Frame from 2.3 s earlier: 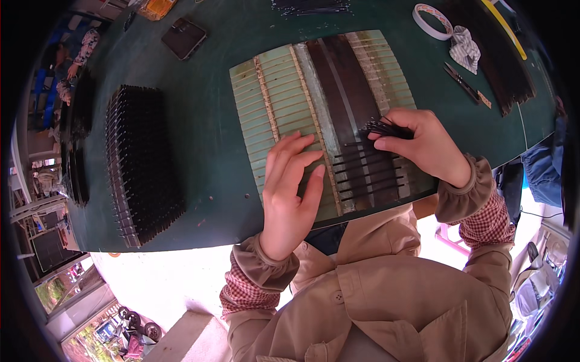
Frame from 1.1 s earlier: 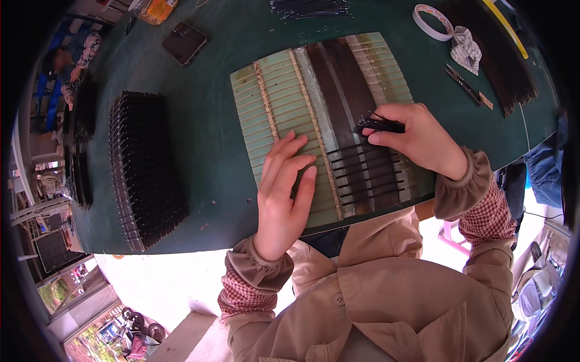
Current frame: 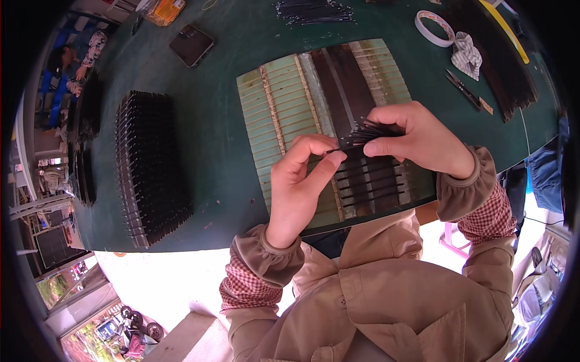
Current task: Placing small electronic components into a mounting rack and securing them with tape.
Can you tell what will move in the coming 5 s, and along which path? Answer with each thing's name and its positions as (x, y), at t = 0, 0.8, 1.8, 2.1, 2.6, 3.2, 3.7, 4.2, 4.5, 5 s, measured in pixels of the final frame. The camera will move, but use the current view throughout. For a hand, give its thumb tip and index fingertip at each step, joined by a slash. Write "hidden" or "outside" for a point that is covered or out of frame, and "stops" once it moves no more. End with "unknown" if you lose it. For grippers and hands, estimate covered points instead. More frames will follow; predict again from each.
bundle of thin black wire components: (377, 132) (371, 115) (381, 114) (377, 123) (365, 120) (379, 110) (380, 94) (367, 105) (380, 103) (374, 106)
thin black wire component: (347, 148) (334, 129) (356, 141) (357, 139) hidden hidden hidden hidden hidden hidden
left hand: (339, 159)/(335, 154) (315, 155)/(312, 149) (310, 161)/(314, 151) (326, 169)/(331, 149) (337, 151)/(332, 137) (312, 153)/(317, 139) (329, 146)/(329, 128) (328, 135)/(327, 127) (307, 147)/(308, 136) (328, 158)/(327, 131)
right hand: (368, 149)/(372, 145) (365, 131)/(367, 113) (373, 131)/(373, 115) (374, 130)/(375, 114) (362, 139)/(364, 133) (371, 125)/(369, 112) (381, 112)/(382, 105) (363, 125)/(363, 120) (371, 120)/(366, 109) (368, 119)/(365, 106)

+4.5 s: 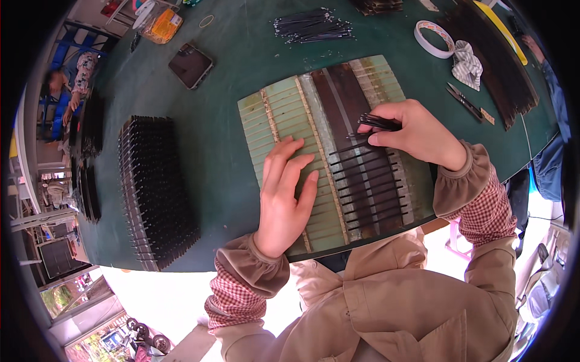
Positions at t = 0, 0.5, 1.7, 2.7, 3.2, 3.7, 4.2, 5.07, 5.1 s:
bundle of thin black wire components: (381, 122) (375, 126) (371, 114) (369, 110) (379, 108) (377, 108) (369, 98) (366, 106) (366, 107)
left hand: (310, 171)/(310, 160) (331, 181)/(329, 154) (311, 163)/(313, 153) (314, 149)/(317, 142) (305, 153)/(308, 144) (314, 156)/(316, 136) (327, 145)/(324, 128) (303, 145)/(304, 135) (304, 146)/(305, 135)
right hand: (372, 141)/(367, 130) (369, 139)/(366, 126) (363, 132)/(362, 123) (362, 126)/(360, 121) (371, 122)/(366, 116) (371, 122)/(364, 115) (371, 109)/(369, 105) (360, 118)/(358, 108) (360, 118)/(357, 108)

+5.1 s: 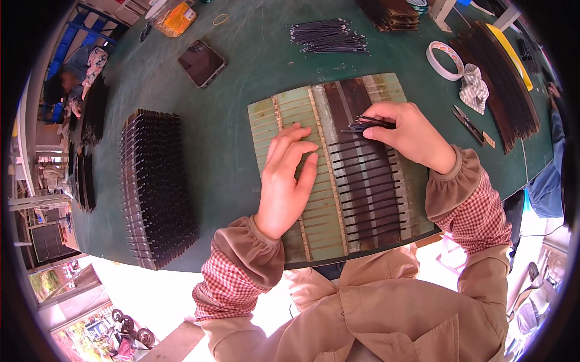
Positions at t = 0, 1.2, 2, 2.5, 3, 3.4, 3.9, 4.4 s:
bundle of thin black wire components: (375, 124) (377, 114) (392, 116) (387, 120) (375, 113) (374, 102) (370, 108) (374, 98)
left hand: (312, 158)/(315, 147) (315, 146)/(319, 137) (323, 160)/(330, 139) (326, 161)/(333, 145) (334, 140)/(336, 135) (312, 144)/(315, 130) (316, 146)/(319, 126) (332, 134)/(332, 121)
right hand: (368, 134)/(367, 124) (368, 127)/(369, 120) (378, 125)/(384, 113) (379, 127)/(383, 116) (371, 128)/(366, 125) (364, 115)/(365, 108) (362, 121)/(360, 110) (376, 109)/(371, 103)

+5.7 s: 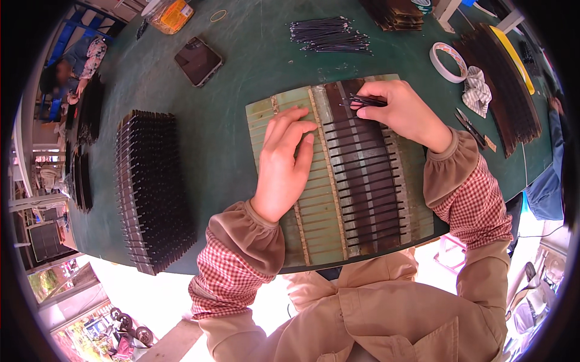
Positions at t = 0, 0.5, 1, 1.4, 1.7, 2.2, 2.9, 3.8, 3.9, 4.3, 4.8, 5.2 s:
bundle of thin black wire components: (368, 101) (380, 84) (370, 93) (370, 94) (373, 92) (371, 94) (363, 85) (366, 92) (369, 86) (355, 94) (356, 82) (355, 87)
thin black wire component: hidden hidden hidden hidden hidden hidden hidden hidden hidden (348, 105) (337, 100) (342, 107)
left hand: (310, 139)/(315, 124) (321, 133)/(323, 115) (314, 124)/(313, 116) (308, 129)/(311, 118) (309, 129)/(315, 113) (309, 129)/(317, 112) (332, 114)/(336, 105) (311, 129)/(323, 110) (311, 131)/(324, 111) (335, 110)/(338, 102) (307, 115)/(309, 106) (307, 127)/(323, 105)
right hand: (360, 112)/(361, 103) (375, 103)/(372, 96) (364, 105)/(361, 101) (361, 105)/(360, 97) (365, 103)/(364, 94) (364, 105)/(364, 94) (362, 95)/(357, 93) (363, 98)/(361, 87) (369, 90)/(367, 79) (357, 105)/(352, 103) (351, 91)/(349, 86) (349, 91)/(355, 82)

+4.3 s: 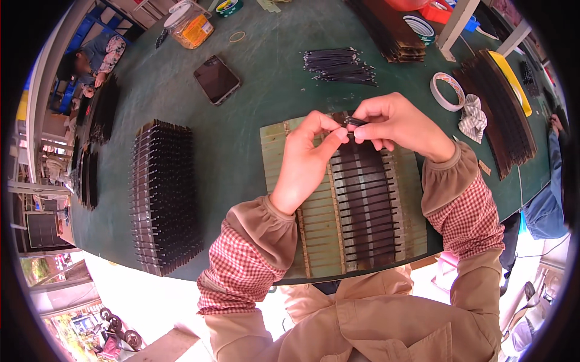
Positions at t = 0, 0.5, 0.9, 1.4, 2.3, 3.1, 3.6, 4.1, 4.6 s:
bundle of thin black wire components: (357, 122) (359, 110) (358, 114) (356, 105) (354, 110) (367, 107) (365, 74) (345, 60) hidden
green tape roll: hidden hidden hidden hidden hidden hidden hidden (263, 283) (302, 306)
left hand: (339, 136)/(341, 129) (314, 140)/(316, 132) (313, 151)/(328, 131) (334, 126)/(335, 118) (308, 137)/(316, 124) (310, 147)/(334, 125) (262, 212)/(254, 187) (255, 281)/(253, 270) (274, 297)/(278, 296)
right hand: (359, 132)/(355, 131) (354, 118)/(353, 113) (352, 118)/(358, 110) (362, 106)/(359, 105) (353, 117)/(352, 110) (364, 119)/(366, 110) (369, 84)/(363, 74) (359, 68)/(356, 60) (401, 166)/(395, 156)

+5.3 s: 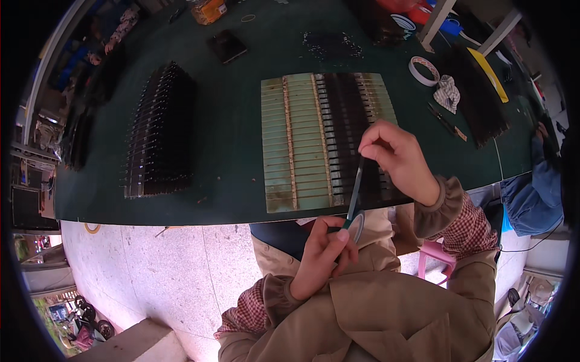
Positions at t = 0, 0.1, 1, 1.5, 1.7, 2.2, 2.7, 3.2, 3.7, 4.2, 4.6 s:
green tape roll: (353, 229) (348, 243) stops
left hand: (343, 230)/(347, 228) (346, 243)/(351, 243) (351, 278)/(357, 267) (356, 277)/(363, 264) (356, 277)/(362, 265) (354, 277)/(361, 263) (354, 278)/(361, 263) (356, 279)/(362, 263) (361, 276)/(366, 260) (358, 279)/(363, 263) (362, 275)/(365, 259)
right hand: (362, 145)/(365, 141) (369, 74)/(370, 74) (329, 71)/(328, 69) (349, 89)/(330, 79) (350, 91)/(331, 81) (352, 96)/(333, 86) (354, 111)/(330, 100) (354, 112)/(342, 101) (356, 130)/(340, 118) (362, 135)/(342, 118) (364, 149)/(339, 135)

